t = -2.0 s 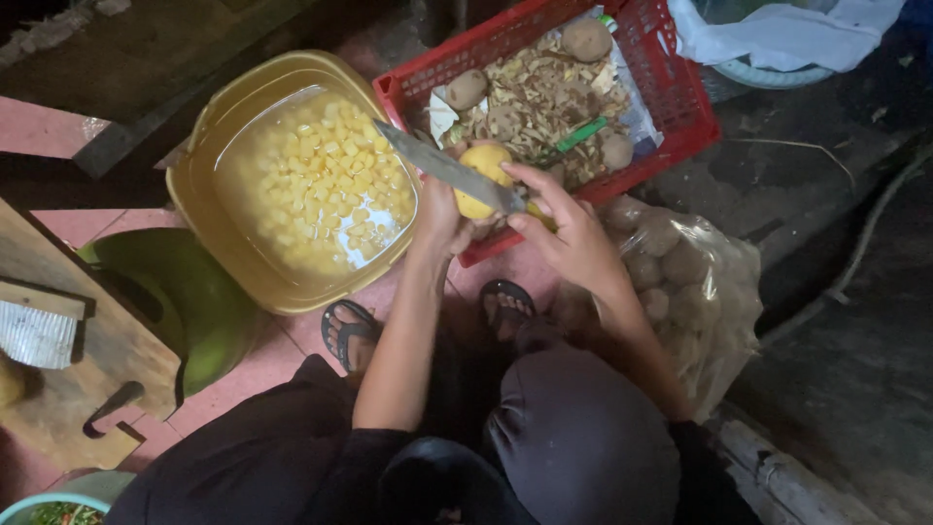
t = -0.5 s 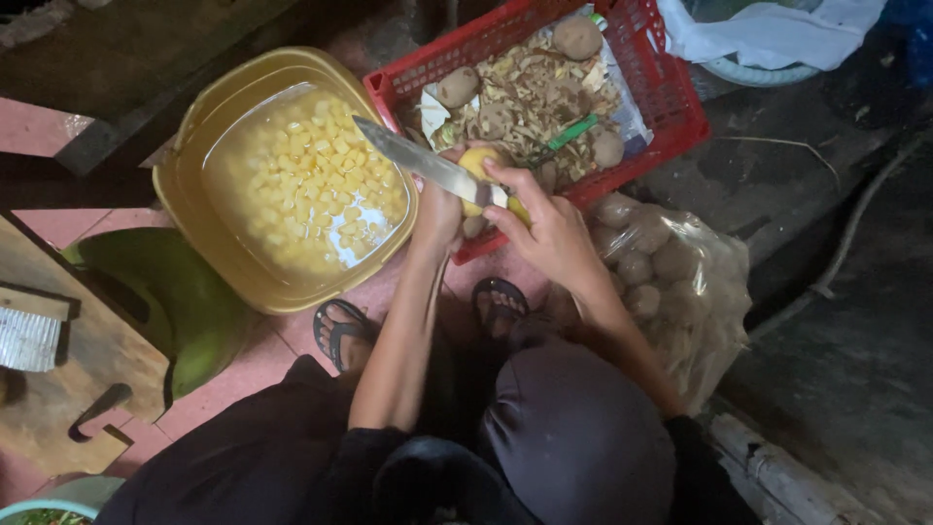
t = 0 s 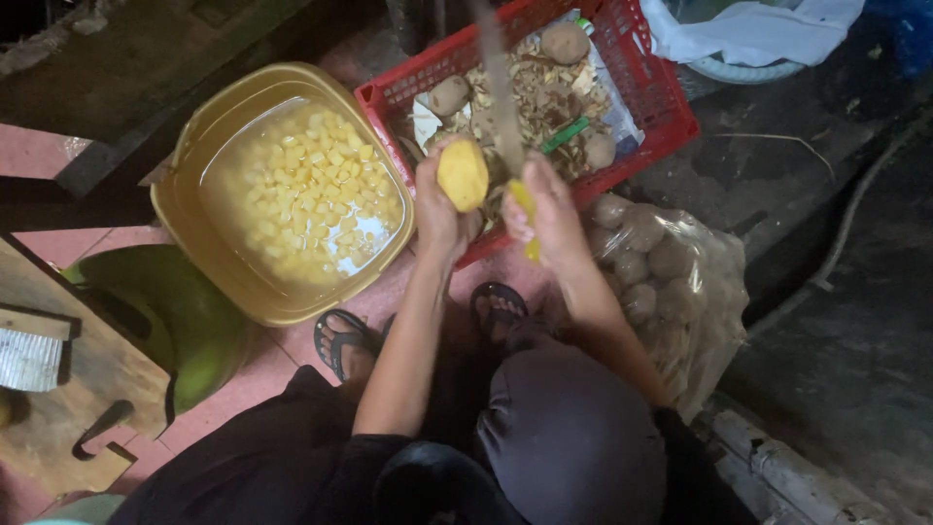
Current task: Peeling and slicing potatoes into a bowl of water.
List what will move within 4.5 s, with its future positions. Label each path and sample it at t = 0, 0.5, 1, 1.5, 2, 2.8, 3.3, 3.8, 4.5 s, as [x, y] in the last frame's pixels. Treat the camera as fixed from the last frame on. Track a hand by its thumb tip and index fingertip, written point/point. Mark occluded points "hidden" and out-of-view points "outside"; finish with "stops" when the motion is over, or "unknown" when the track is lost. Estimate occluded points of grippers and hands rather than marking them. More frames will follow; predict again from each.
yellow-handled knife: [507, 131] [438, 180] [444, 147] [663, 126] [778, 172] [453, 146] [103, 119] [69, 194] [106, 232]
peeled oval potato: [462, 174] [463, 165] [462, 163] [497, 41] [126, 201] outside [58, 354] [138, 334] [118, 314]
left hand: [432, 156]/[458, 141] [437, 143]/[470, 153] [436, 149]/[458, 144] [505, 29]/[508, 25] [96, 203]/[115, 233] outside [27, 352]/[41, 342] [141, 319]/[118, 334] [139, 306]/[76, 317]
right hand: [524, 172]/[503, 160] [483, 217]/[485, 160] [482, 197]/[486, 158] [674, 144]/[647, 185] [773, 204]/[845, 164] [612, 27]/outside [169, 164]/[118, 90] [146, 219]/[123, 179] [167, 246]/[159, 225]

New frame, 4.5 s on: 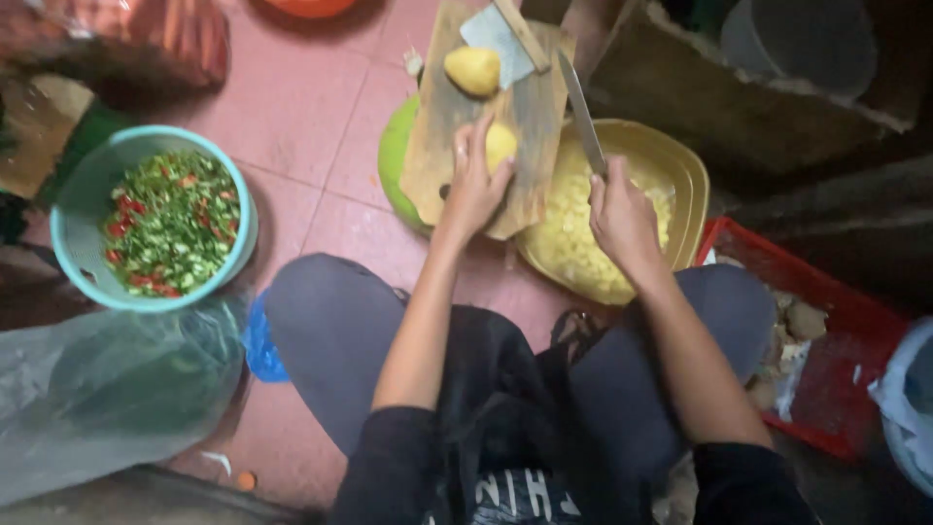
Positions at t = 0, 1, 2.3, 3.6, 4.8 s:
yellow-handled knife: [588, 134] [526, 179] [539, 165] [490, 133] [505, 139]
left hand: [510, 161]/[485, 118] [486, 148]/[479, 143] [492, 144]/[489, 136] [488, 147]/[485, 142] [483, 155]/[470, 132]
right hand: [593, 180]/[605, 169] [541, 221]/[555, 223] [554, 201]/[568, 204] [510, 182]/[522, 164] [518, 151]/[524, 154]

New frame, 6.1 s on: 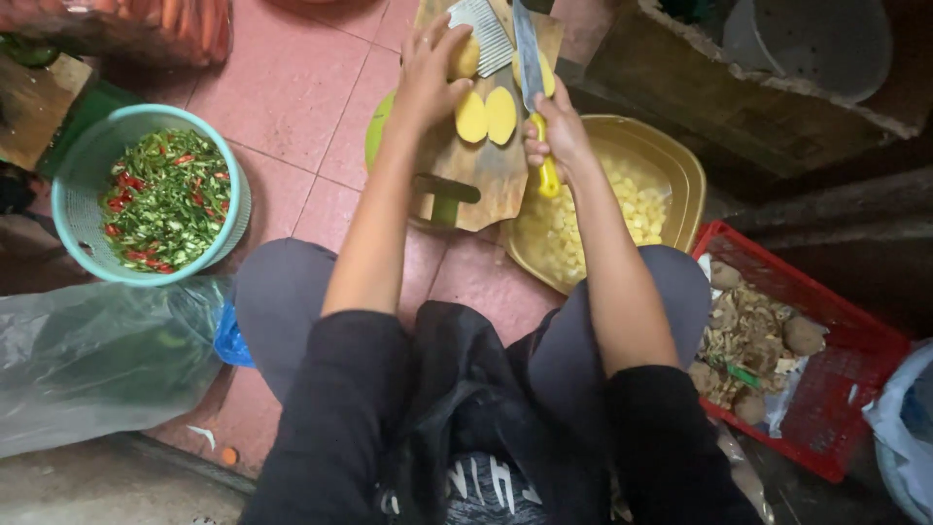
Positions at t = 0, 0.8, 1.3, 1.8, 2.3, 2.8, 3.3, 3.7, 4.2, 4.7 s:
yellow-handled knife: [532, 85] [536, 91] [538, 80] [512, 127] [514, 158] [502, 161] [483, 119] [475, 115] [520, 152] [496, 147]
peeled pear-shaped potato: [462, 55] [435, 134] [434, 123] [456, 128] [469, 142] [461, 134] [462, 128] [479, 135] stops
left hand: [465, 86]/[462, 29] [396, 117]/[448, 107] [454, 113]/[422, 101] [476, 129]/[438, 89] [473, 122]/[457, 104] [464, 122]/[447, 110] [463, 117]/[445, 105] [478, 121]/[461, 105] [471, 113]/[463, 107] [471, 118]/[463, 110]
right hand: [539, 96]/[539, 71] [539, 99]/[550, 59] [538, 85]/[544, 50] [530, 185]/[540, 146] [529, 200]/[545, 195] [518, 203]/[534, 204] [494, 148]/[508, 151] [495, 159]/[506, 160] [535, 194]/[550, 196] [512, 191]/[527, 193]

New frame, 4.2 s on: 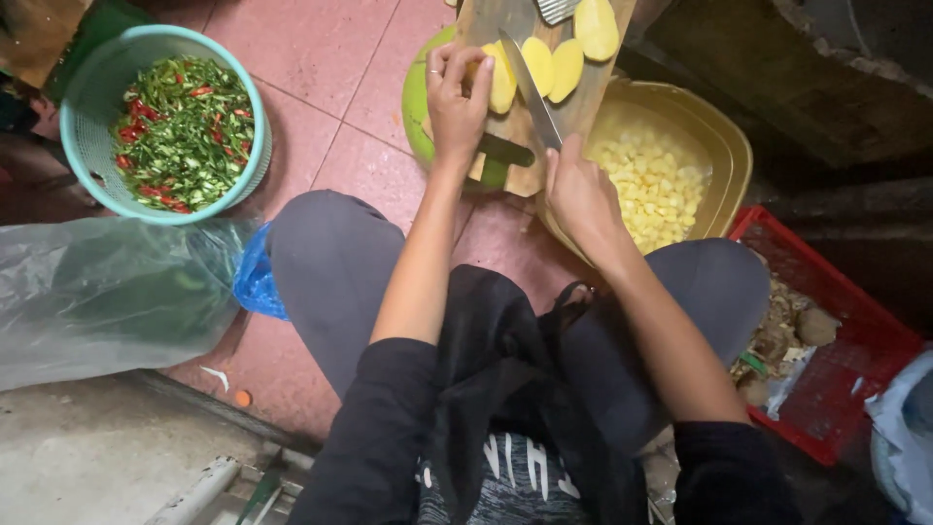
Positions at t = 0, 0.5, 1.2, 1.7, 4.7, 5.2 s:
yellow-handled knife: [536, 108] [511, 102] [522, 137] [520, 112] hidden [592, 13]
peeled pear-shaped potato: [493, 77] [493, 79] [491, 67] [498, 65] [501, 118] [512, 114]
crinkle cutter with wooden handle: [557, 9] [557, 9] hidden hidden hidden [536, 63]
left hand: [487, 63]/[479, 55] [487, 68]/[479, 59] [483, 71]/[474, 59] [481, 65]/[477, 62] [497, 135]/[493, 89] [507, 111]/[506, 99]
right hand: [549, 154]/[565, 158] [526, 150]/[542, 154] [540, 175]/[557, 162] [537, 162]/[556, 161] unknown

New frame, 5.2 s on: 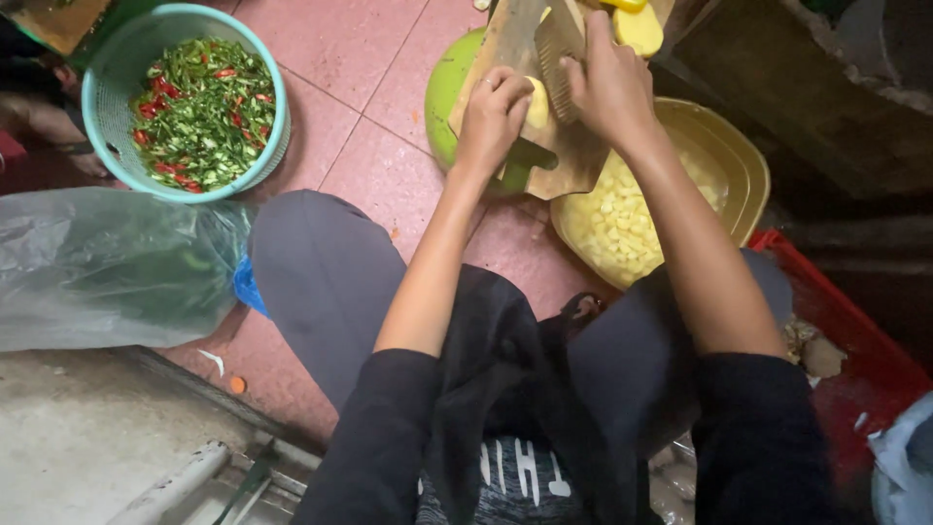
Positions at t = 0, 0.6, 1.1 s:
peeled pear-shaped potato: [534, 102] [541, 110] [546, 117]
crinkle cutter with wooden handle: [561, 51] [532, 59] [656, 71]
left hand: [528, 99]/[529, 87] [528, 98]/[529, 85] [525, 115]/[560, 91]
right hand: [566, 62]/[588, 26] [540, 81]/[555, 59] [659, 63]/[679, 24]

